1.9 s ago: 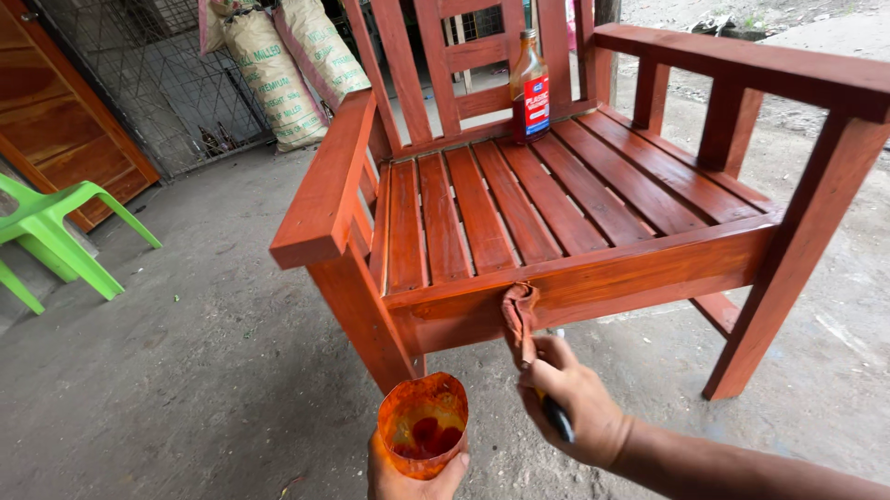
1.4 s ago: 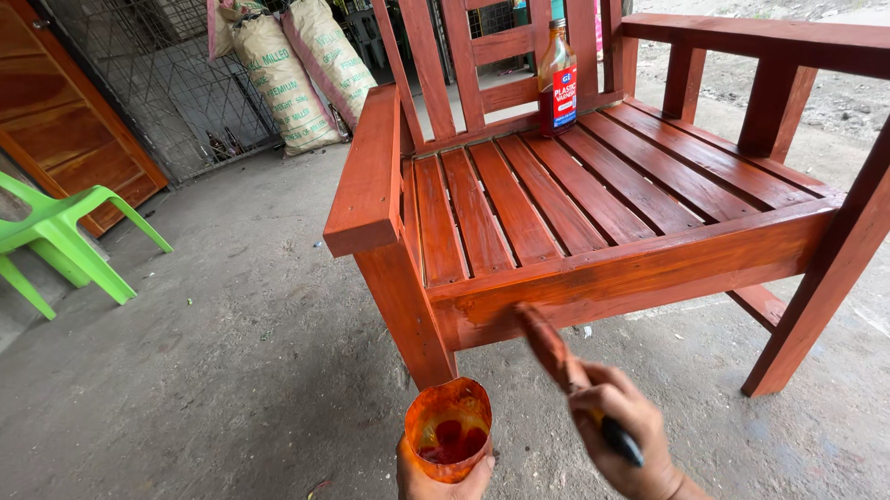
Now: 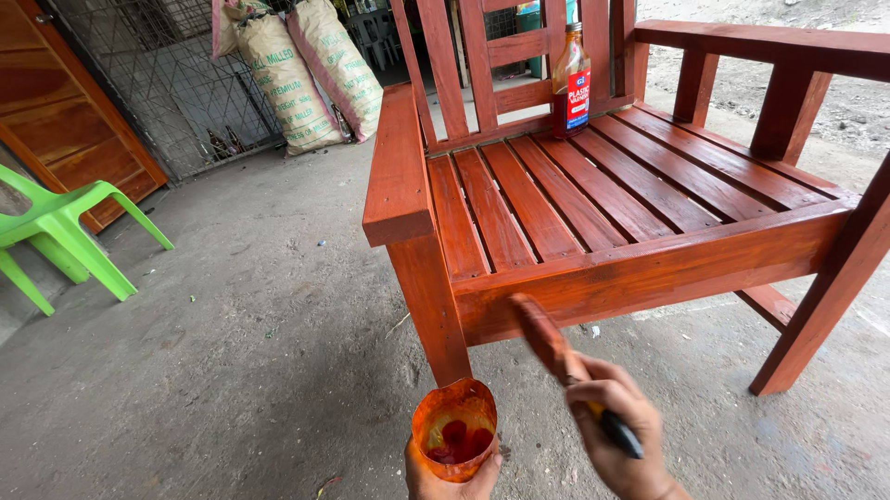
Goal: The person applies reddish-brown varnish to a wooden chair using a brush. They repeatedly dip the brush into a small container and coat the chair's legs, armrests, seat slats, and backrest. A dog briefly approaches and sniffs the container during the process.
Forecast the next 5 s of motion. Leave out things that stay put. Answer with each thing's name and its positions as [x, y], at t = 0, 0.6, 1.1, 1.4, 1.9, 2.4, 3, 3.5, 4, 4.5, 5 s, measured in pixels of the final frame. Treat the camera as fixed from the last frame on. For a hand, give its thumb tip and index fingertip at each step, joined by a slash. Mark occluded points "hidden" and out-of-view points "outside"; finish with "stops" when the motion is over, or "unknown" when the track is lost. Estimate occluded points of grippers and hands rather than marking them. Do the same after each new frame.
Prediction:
orange-stained plastic varnish cup: [455, 429] [444, 433] [421, 435] [450, 410] [506, 383] [470, 389] [521, 369] [535, 361] [536, 365] [522, 371] [487, 376]
cloth-wrapped brush with black handle: [570, 369] [622, 350] [542, 381] [550, 365] [772, 314] [523, 363] [805, 313] [844, 294] [820, 308] [790, 308] [606, 367]
left hand: [493, 456]/[465, 402] [477, 459]/[436, 408] [462, 457]/[402, 415] [492, 435]/[422, 401] [546, 410]/[477, 374] [510, 405]/[440, 380] [561, 396]/[484, 366] [575, 390]/[495, 359] [578, 395]/[497, 361] [563, 403]/[481, 368] [529, 401]/[454, 376]
right hand: [565, 395]/[566, 390] [610, 370]/[613, 368] [536, 404]/[537, 397] [546, 383]/[550, 379] [746, 321]/[751, 326] [528, 388]/[531, 383] [798, 315]/[800, 320] [815, 302]/[829, 307] [781, 320]/[800, 314] [754, 302]/[776, 306] [592, 384]/[603, 380]

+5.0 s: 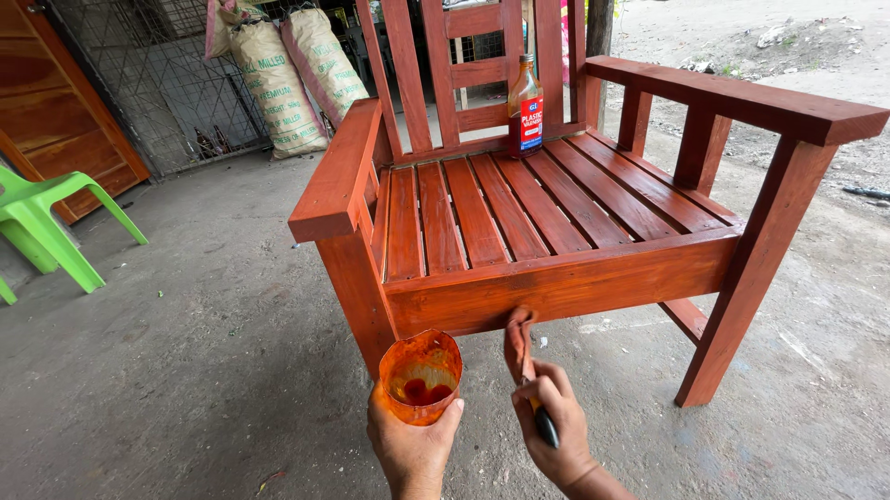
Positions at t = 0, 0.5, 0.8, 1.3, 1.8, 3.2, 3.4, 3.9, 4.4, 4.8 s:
orange-stained plastic varnish cup: [420, 376] [423, 375] [398, 381] [381, 385] [368, 388] [382, 384] [386, 384] [377, 387] [373, 385] [389, 373]
cloth-wrapped brush with black handle: [527, 372] [712, 325] [579, 341] [478, 369] [449, 378] [512, 360] [592, 352] [492, 368] [505, 347] [528, 326]
left hand: [457, 402]/[389, 375] [461, 399]/[394, 371] [436, 406]/[366, 381] [422, 405]/[353, 387] [409, 407]/[343, 389] [424, 404]/[351, 385] [428, 404]/[357, 387] [417, 406]/[347, 387] [415, 405]/[343, 384] [430, 393]/[363, 373]
right hand: [514, 387]/[523, 383] [699, 327]/[703, 334] [557, 355]/[565, 350] [473, 391]/[471, 388] [455, 400]/[458, 395] [502, 376]/[502, 374] [582, 362]/[586, 360] [478, 377]/[482, 376] [490, 365]/[491, 363] [518, 341]/[518, 336]

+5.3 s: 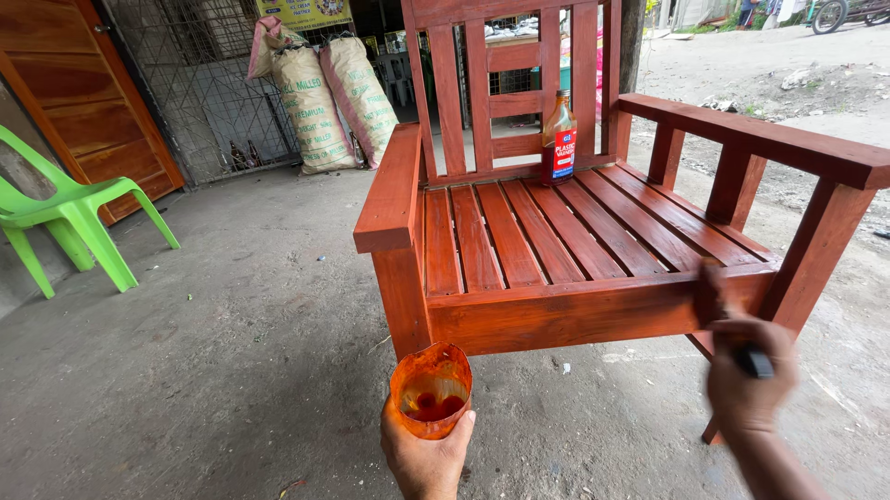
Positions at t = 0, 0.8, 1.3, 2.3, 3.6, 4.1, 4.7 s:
orange-stained plastic varnish cup: [431, 390] [455, 386] [499, 388] [529, 368] [543, 364] [553, 362] [552, 364]
cloth-wrapped brush with black handle: [726, 314] [536, 276] [782, 245] [792, 309] [761, 348] [777, 299] [779, 338]
left hand: [470, 412]/[402, 383] [495, 404]/[432, 361] [536, 412]/[479, 353] [565, 393]/[506, 348] [582, 393]/[513, 349] [591, 393]/[523, 347] [591, 394]/[519, 345]
right hand: [715, 310]/[714, 320] [543, 268]/[541, 261] [769, 237]/[773, 237] [791, 329]/[796, 321] [736, 373]/[743, 360] [764, 299]/[772, 299] [763, 356]/[774, 353]

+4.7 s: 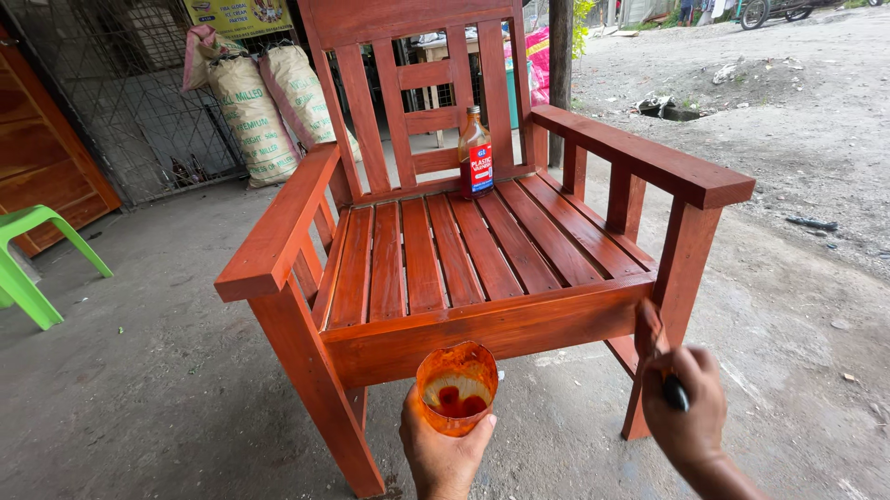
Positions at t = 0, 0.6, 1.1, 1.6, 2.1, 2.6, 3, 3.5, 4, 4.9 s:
orange-stained plastic varnish cup: [456, 387] [448, 387] [449, 389] [427, 394] [337, 430] [341, 425] [426, 400] [515, 392] [550, 377] [555, 372]
cloth-wrapped brush with black handle: [658, 347] [648, 354] [658, 314] [621, 329] [439, 373] [436, 368] [644, 338] [554, 371] [579, 366] [653, 248]
left hand: [493, 415]/[425, 371] [482, 418]/[414, 375] [483, 420]/[416, 375] [462, 420]/[395, 380] [379, 444]/[323, 411] [382, 439]/[324, 406] [467, 420]/[406, 379] [552, 412]/[478, 353] [594, 402]/[539, 348] [596, 405]/[540, 347]
right hand: [646, 364]/[653, 362] [631, 348]/[637, 352] [640, 318]/[648, 323] [597, 336]/[607, 336] [429, 404]/[427, 398] [436, 390]/[438, 386] [639, 347]/[637, 341] [574, 388]/[568, 383] [603, 397]/[592, 395] [645, 304]/[632, 300]

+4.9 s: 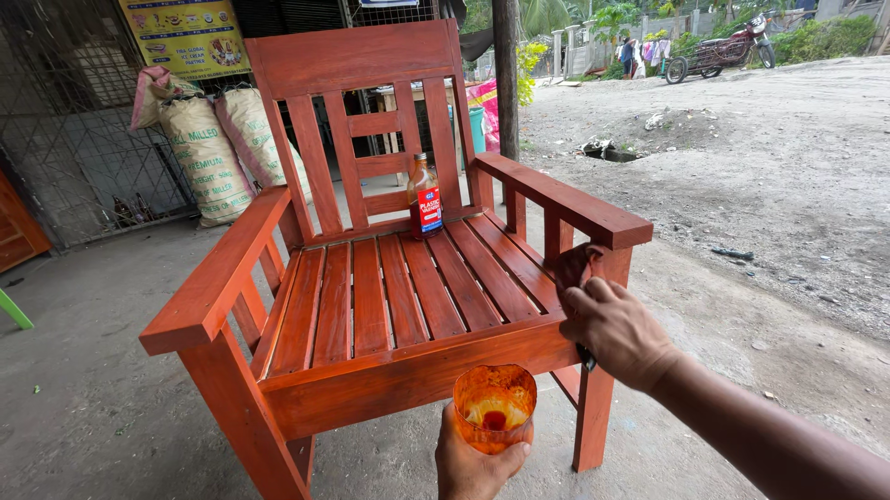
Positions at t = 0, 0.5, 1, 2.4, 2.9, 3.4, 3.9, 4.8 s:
orange-stained plastic varnish cup: [495, 408] [474, 417] [465, 421] [447, 432] [446, 437] [437, 445] [438, 439] [458, 454]
cloth-wrapped brush with black handle: [578, 285] [571, 276] [585, 279] [589, 301] [591, 338] [583, 349] [586, 329] [578, 435]
left hand: [533, 439]/[482, 384] [511, 452]/[458, 389] [496, 452]/[452, 394] [482, 465]/[432, 417] [481, 468]/[431, 419] [473, 477]/[420, 431] [472, 470]/[423, 428] [486, 491]/[439, 450]
right hand: [575, 338]/[564, 334] [560, 325]/[553, 315] [578, 320]/[566, 309] [571, 335]/[587, 348] [584, 384]/[580, 385] [563, 386]/[579, 393] [571, 375]/[569, 376] [568, 477]/[573, 474]

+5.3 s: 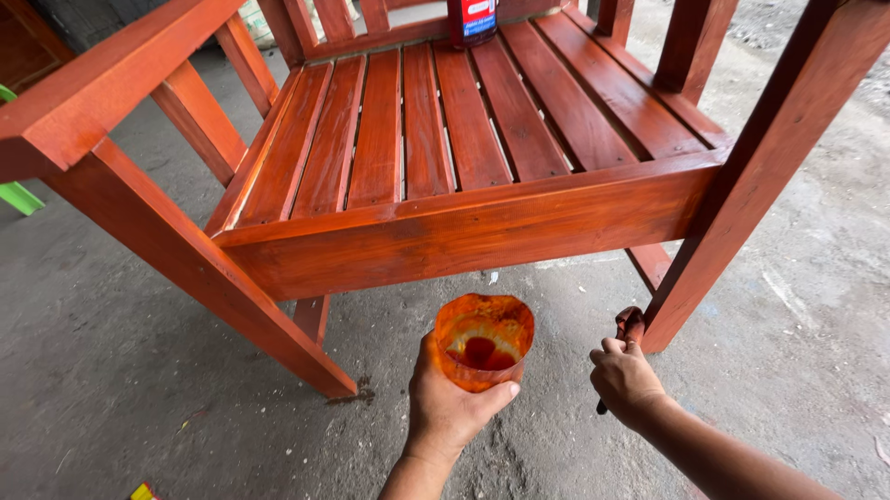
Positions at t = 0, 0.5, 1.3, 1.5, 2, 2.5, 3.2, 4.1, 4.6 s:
orange-stained plastic varnish cup: [484, 342] [493, 351] [525, 329] [549, 314] [604, 321] [649, 314] [618, 301] [624, 338] [614, 332]
cloth-wrapped brush with black handle: [624, 342] [602, 335] [634, 321] [660, 273] [764, 270] [732, 310] outside [740, 292] [731, 318]
left hand: [513, 383]/[459, 328] [523, 392]/[470, 338] [555, 376]/[497, 315] [581, 361]/[521, 298] [635, 373]/[571, 288] [699, 368]/[641, 273] [657, 349]/[596, 270] [655, 384]/[603, 315] [645, 379]/[591, 312]
right hand: [613, 374]/[617, 376] [578, 350]/[574, 346] [634, 333]/[625, 323] [667, 298]/[660, 292] [768, 301]/[783, 288] [754, 342]/[754, 345] [849, 227]/[849, 206] [739, 338]/[723, 325] [728, 339]/[723, 340]

